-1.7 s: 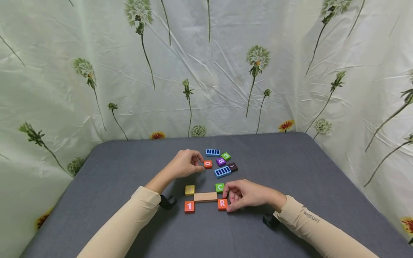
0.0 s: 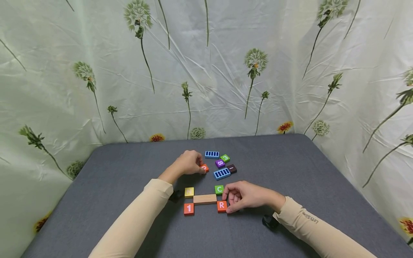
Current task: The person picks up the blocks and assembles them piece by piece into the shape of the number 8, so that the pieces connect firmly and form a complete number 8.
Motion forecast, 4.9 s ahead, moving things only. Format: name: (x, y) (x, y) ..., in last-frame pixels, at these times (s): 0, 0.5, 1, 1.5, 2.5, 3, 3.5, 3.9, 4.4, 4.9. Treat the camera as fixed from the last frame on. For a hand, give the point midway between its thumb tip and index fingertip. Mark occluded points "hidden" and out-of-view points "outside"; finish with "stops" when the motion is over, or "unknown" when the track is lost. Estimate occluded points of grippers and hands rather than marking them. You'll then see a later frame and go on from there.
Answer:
red block with letter O: (205, 168) (204, 170) (204, 169) (205, 167) (204, 178) (202, 198) (198, 225) (195, 230) (195, 228) (194, 222)
left hand: (201, 171) (203, 171) (203, 171) (203, 170) (202, 181) (201, 203) (198, 230) (195, 236) (190, 236) (190, 232)

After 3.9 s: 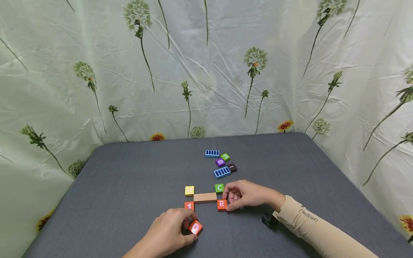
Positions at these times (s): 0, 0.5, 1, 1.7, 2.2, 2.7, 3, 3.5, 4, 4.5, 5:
red block with letter O: (196, 228) (195, 226) (194, 220) stops
left hand: (195, 234) (191, 234) (190, 230) (190, 228) (190, 228) (190, 227) (191, 229) (192, 229) stops

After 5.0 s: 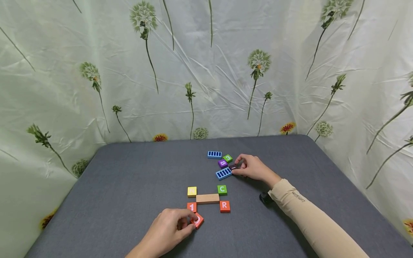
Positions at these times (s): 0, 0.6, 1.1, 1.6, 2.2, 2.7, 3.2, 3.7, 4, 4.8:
dark brown block with white bar: (234, 168) (233, 168) (233, 168) (237, 172) (237, 175) (237, 178) (236, 186) (229, 203) (225, 214) (223, 224)
right hand: (233, 169) (232, 170) (232, 169) (236, 173) (236, 176) (236, 179) (236, 187) (228, 206) (223, 217) (221, 228)

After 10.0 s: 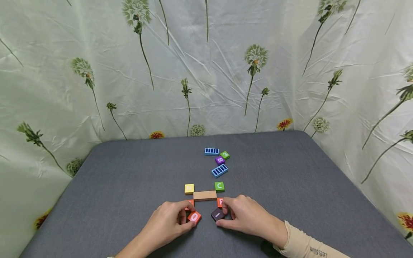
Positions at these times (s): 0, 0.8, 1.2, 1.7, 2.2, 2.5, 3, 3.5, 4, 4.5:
blue striped rectangular block: (219, 171) (219, 171) (219, 171) (220, 171) (223, 175) (223, 176) (225, 177) (220, 182) (212, 201) (208, 219)
right hand: (219, 221) (227, 187) (226, 172) (225, 172) (228, 175) (229, 177) (229, 180) (225, 187) (218, 205) (214, 224)

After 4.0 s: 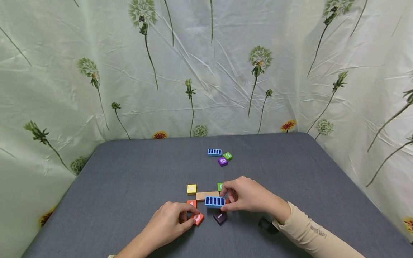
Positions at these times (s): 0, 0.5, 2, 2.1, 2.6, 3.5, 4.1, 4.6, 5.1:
blue striped rectangular block: (215, 202) (211, 220) (210, 228) stops
left hand: (196, 221) (196, 221) (197, 220) (197, 220) (197, 220) (190, 210) (183, 189) (186, 186) (188, 188)
right hand: (221, 206) (217, 225) (214, 231) (214, 231) (214, 228) (227, 209) (233, 184) (231, 168) (225, 163)

